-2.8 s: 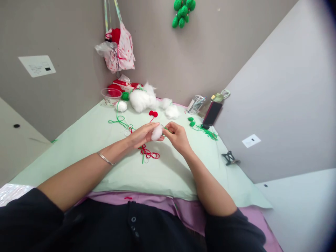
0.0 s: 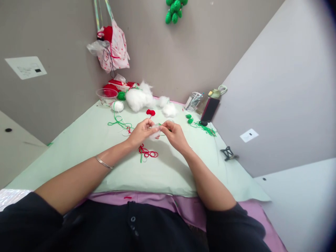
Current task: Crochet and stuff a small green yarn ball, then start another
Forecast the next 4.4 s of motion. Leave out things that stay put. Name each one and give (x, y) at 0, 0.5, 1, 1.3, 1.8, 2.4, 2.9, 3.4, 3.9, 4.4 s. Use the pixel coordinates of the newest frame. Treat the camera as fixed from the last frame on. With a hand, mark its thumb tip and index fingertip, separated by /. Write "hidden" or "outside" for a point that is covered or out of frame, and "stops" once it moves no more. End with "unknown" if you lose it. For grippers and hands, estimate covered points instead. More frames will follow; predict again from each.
small tuft of white stuffing: (156, 132) (151, 134) (158, 131) (154, 134) (154, 134) (161, 127) (158, 132) (154, 132) (157, 130) (154, 133)
left hand: (161, 128)/(153, 127) (158, 127)/(152, 128) (159, 127)/(155, 124) (156, 129)/(153, 125) (159, 127)/(153, 125) (160, 124)/(154, 129) (157, 130)/(153, 125) (154, 128)/(152, 124) (157, 125)/(155, 123) (155, 128)/(150, 124)
right hand: (160, 126)/(163, 132) (156, 132)/(160, 134) (160, 126)/(163, 131) (155, 128)/(158, 135) (158, 129)/(162, 133) (163, 126)/(166, 130) (160, 129)/(160, 132) (155, 130)/(157, 134) (159, 125)/(162, 131) (155, 131)/(157, 135)

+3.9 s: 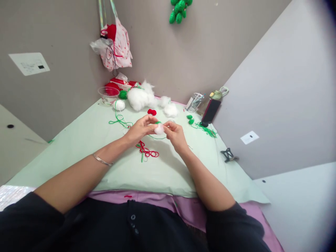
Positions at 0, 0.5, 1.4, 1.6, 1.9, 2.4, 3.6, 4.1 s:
right hand: (161, 124)/(163, 131) (157, 131)/(158, 135) (157, 133)/(159, 134) (158, 130)/(161, 134) stops

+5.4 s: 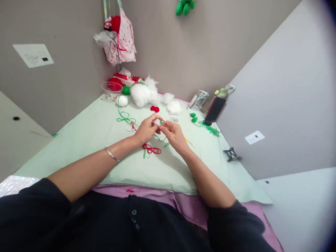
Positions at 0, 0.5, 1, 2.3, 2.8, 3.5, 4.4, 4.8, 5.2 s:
left hand: (160, 128)/(160, 122) (163, 121)/(157, 121) (160, 126)/(155, 121) (165, 124)/(161, 123) (160, 127)/(158, 122) stops
right hand: (159, 126)/(160, 132) (162, 124)/(166, 130) (159, 131)/(159, 134) (163, 123)/(167, 129) (157, 126)/(160, 133) (160, 128)/(163, 132) (160, 126)/(163, 132) (159, 123)/(162, 129) (159, 128)/(161, 132)

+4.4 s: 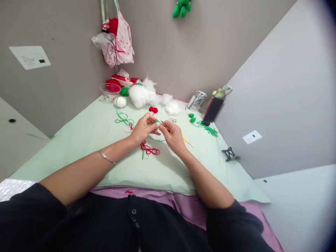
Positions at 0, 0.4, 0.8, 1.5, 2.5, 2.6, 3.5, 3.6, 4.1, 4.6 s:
right hand: (159, 126)/(161, 132) (158, 124)/(161, 130) (157, 128)/(159, 132) (161, 122)/(163, 130) (159, 125)/(160, 133) (157, 128)/(159, 134) (157, 130)/(156, 135) (156, 132)/(155, 137) (160, 125)/(162, 132) (159, 127)/(160, 133)

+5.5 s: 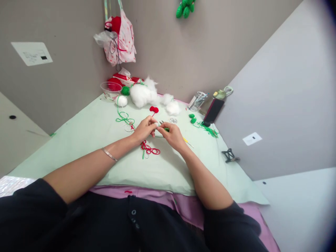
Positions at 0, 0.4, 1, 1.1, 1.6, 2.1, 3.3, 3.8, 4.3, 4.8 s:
small green crochet ball: (158, 125) (159, 125) (159, 123) (160, 123) (156, 125) (159, 124) (160, 122) (158, 120) (154, 116) (154, 120)
yellow-handled crochet hook: (186, 141) (186, 141) (186, 141) (186, 141) (186, 141) (186, 141) (186, 141) (186, 141) (184, 137) (177, 129)
left hand: (159, 126)/(156, 123) (164, 126)/(160, 123) (162, 126)/(160, 122) (162, 125)/(160, 122) (158, 128)/(156, 124) (161, 126)/(158, 123) (161, 122)/(160, 120) (160, 124)/(158, 119) (157, 118)/(157, 113) (156, 122)/(158, 120)
right hand: (157, 128)/(160, 132) (162, 124)/(163, 131) (160, 124)/(163, 132) (160, 125)/(165, 132) (158, 129)/(159, 134) (160, 127)/(162, 133) (161, 124)/(162, 130) (158, 126)/(158, 133) (182, 131)/(180, 130) (176, 127)/(172, 129)

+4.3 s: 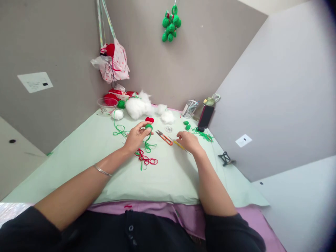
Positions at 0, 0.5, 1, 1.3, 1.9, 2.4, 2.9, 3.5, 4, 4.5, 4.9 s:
yellow-handled crochet hook: (179, 145) (170, 138) (164, 148) (168, 147) (154, 144) (168, 147) (170, 147) (167, 147) (167, 147) (160, 148) (163, 148)
left hand: (152, 129)/(152, 124) (152, 133)/(153, 131) (152, 133)/(152, 132) (152, 133)/(152, 132) (153, 134)/(154, 135) (151, 132)/(151, 126) (153, 133)/(153, 126) (152, 131)/(151, 127) (152, 135)/(151, 131) (153, 134)/(154, 134) (151, 132)/(153, 127)
right hand: (178, 139)/(175, 138) (171, 135)/(168, 138) (156, 139)/(151, 143) (156, 137)/(153, 141) (152, 144)/(149, 146) (157, 137)/(153, 140) (158, 137)/(153, 140) (158, 137)/(152, 140) (157, 138)/(152, 142) (155, 140)/(151, 145) (155, 138)/(149, 141)

